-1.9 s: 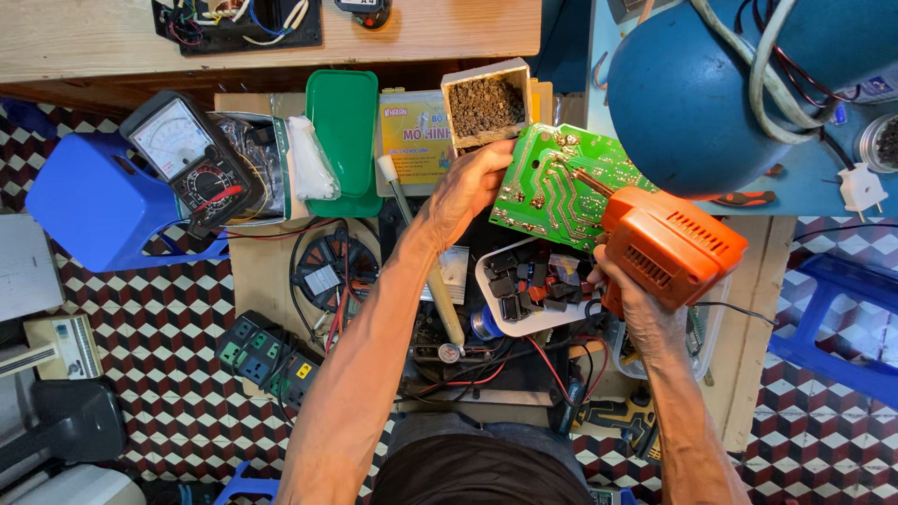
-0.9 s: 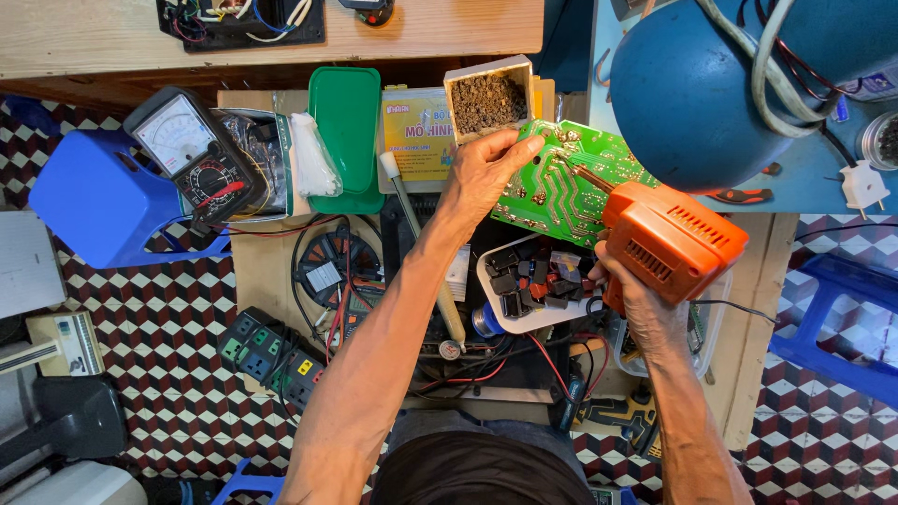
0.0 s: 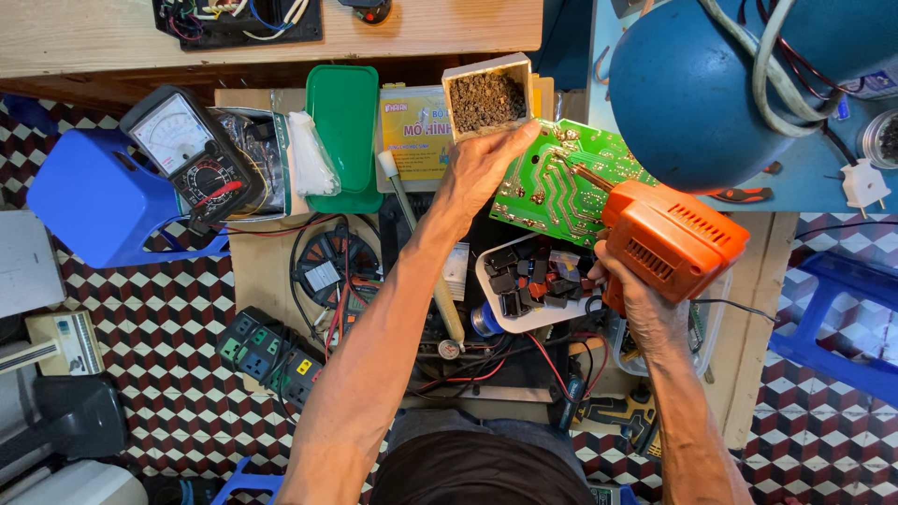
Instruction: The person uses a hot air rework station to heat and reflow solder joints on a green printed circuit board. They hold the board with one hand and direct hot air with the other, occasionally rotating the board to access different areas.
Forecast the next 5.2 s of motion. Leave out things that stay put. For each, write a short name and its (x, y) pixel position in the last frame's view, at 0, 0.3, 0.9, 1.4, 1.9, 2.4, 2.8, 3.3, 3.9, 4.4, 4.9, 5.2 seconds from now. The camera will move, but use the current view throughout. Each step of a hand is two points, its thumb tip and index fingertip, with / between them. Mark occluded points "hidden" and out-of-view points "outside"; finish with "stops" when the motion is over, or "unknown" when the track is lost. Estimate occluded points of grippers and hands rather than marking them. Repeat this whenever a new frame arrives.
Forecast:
left hand: (531, 129)/(535, 135) (523, 126)/(535, 132) (518, 114)/(526, 153) (514, 111)/(504, 161) (510, 158)/(535, 141) (515, 150)/(530, 142) (515, 145)/(528, 151) (513, 155)/(520, 164) (512, 161)/(515, 170) (514, 151)/(525, 153) (515, 151)/(524, 156) (511, 161)/(530, 158)

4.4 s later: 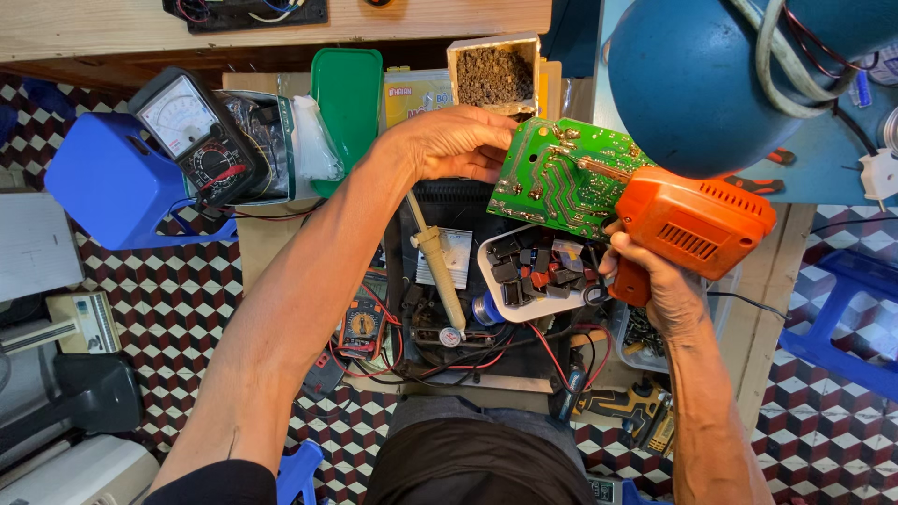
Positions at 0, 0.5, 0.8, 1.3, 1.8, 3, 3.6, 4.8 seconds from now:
green printed circuit board: (577, 181) (577, 179) (576, 182) (580, 180) (579, 192) (551, 257) (595, 265) (582, 207)
orange soldering gun: (690, 226) (691, 225) (689, 224) (707, 224) outside (793, 343) (658, 355) (658, 355)
left hand: (521, 139)/(532, 141) (522, 138)/(531, 144) (517, 148)/(537, 146) (491, 112)/(513, 121) (528, 159)/(513, 153) (475, 214)/(490, 209) (498, 225)/(523, 213) (508, 231)/(504, 203)
right hand: (616, 240)/(615, 230) (617, 238)/(615, 228) (617, 239)/(613, 227) (627, 234)/(608, 220) (787, 293)/(796, 278) (749, 349)/(795, 347) (751, 230)/(705, 223) (683, 159)/(662, 171)

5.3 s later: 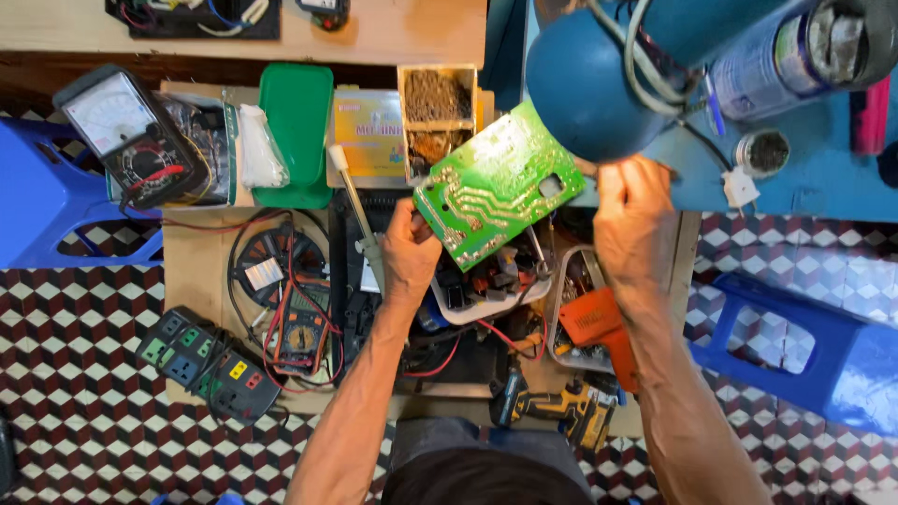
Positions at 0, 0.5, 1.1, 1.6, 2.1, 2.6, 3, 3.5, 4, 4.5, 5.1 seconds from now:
orange soldering gun: (593, 318) (593, 318) (593, 318) (599, 338) (597, 339) (696, 379) (578, 288) (563, 264) stops
right hand: (613, 172)/(606, 176) (513, 310)/(519, 334) (564, 282)/(567, 301) (615, 357)/(650, 320) (604, 367)/(638, 336) (628, 383)/(641, 350) (528, 301)/(537, 299) (526, 298)/(515, 276) (542, 300)/(512, 274) (518, 289)/(529, 265) (512, 278)/(520, 275)

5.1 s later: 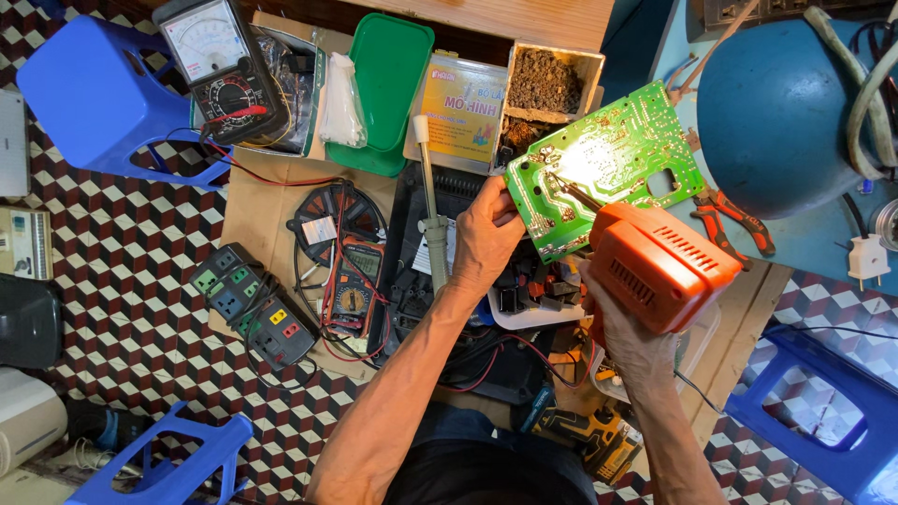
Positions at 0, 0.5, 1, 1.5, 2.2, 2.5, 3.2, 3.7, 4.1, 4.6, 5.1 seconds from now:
orange soldering gun: (659, 268) (655, 266) (653, 265) (652, 264) (661, 259) (661, 257) (663, 255) (666, 253) (665, 252) (664, 251) (675, 256)
right hand: (581, 276)/(588, 274) (579, 276)/(586, 273) (579, 278)/(588, 270) (581, 278)/(589, 271) (589, 269)/(593, 259) (588, 266)/(591, 258) (588, 264)/(594, 253) (591, 263)/(598, 251) (590, 262)/(597, 253) (589, 261)/(597, 255) (599, 265)/(601, 259)

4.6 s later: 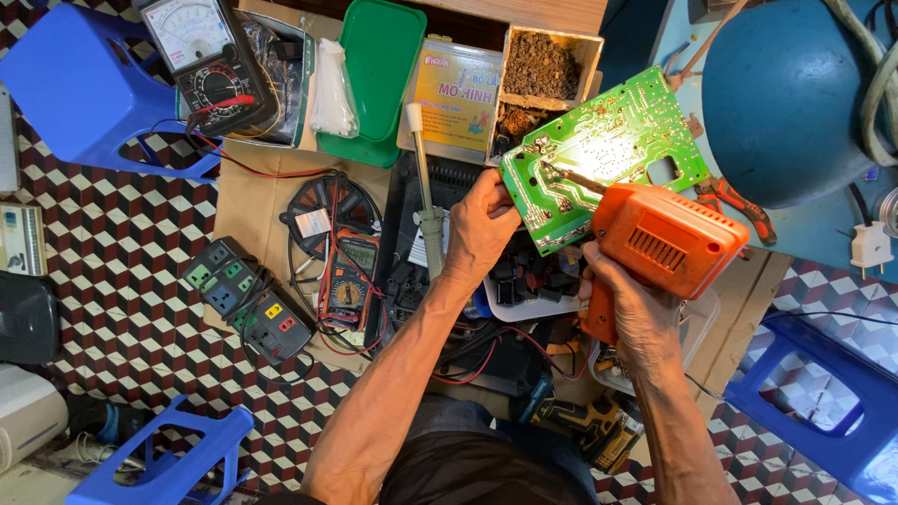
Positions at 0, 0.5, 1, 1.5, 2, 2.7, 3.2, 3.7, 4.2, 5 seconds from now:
orange soldering gun: (666, 243) (678, 248) (678, 251) (685, 252) (691, 251) (685, 253) stops
left hand: (529, 198)/(520, 175) (525, 196)/(516, 171) (523, 192)/(516, 167) (521, 194)/(515, 171) (521, 194)/(513, 172) (520, 193)/(513, 168) (519, 193)/(512, 168) (518, 189)/(510, 163) (502, 178)/(513, 167) (512, 183)/(521, 176)
right hand: (589, 254)/(597, 247) (600, 258)/(602, 251) (598, 260)/(599, 255) (602, 260)/(607, 251) (610, 257)/(610, 243) (605, 260)/(611, 243) stops

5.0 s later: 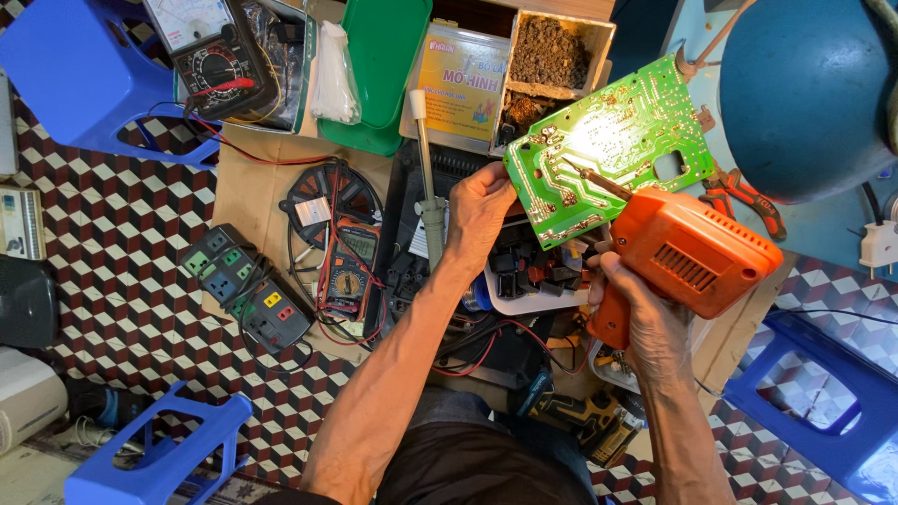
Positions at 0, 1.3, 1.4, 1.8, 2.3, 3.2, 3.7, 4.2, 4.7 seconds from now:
orange soldering gun: (692, 254) (704, 263) (702, 264) (703, 267) (706, 269) (701, 262) (689, 257) stops
left hand: (520, 176)/(529, 169) (525, 178)/(533, 170) (528, 179)/(535, 167) (528, 181)/(543, 165) (539, 185)/(551, 178) (536, 181)/(539, 170) (534, 182)/(537, 171) (527, 179)/(533, 164) (524, 178)/(531, 166)

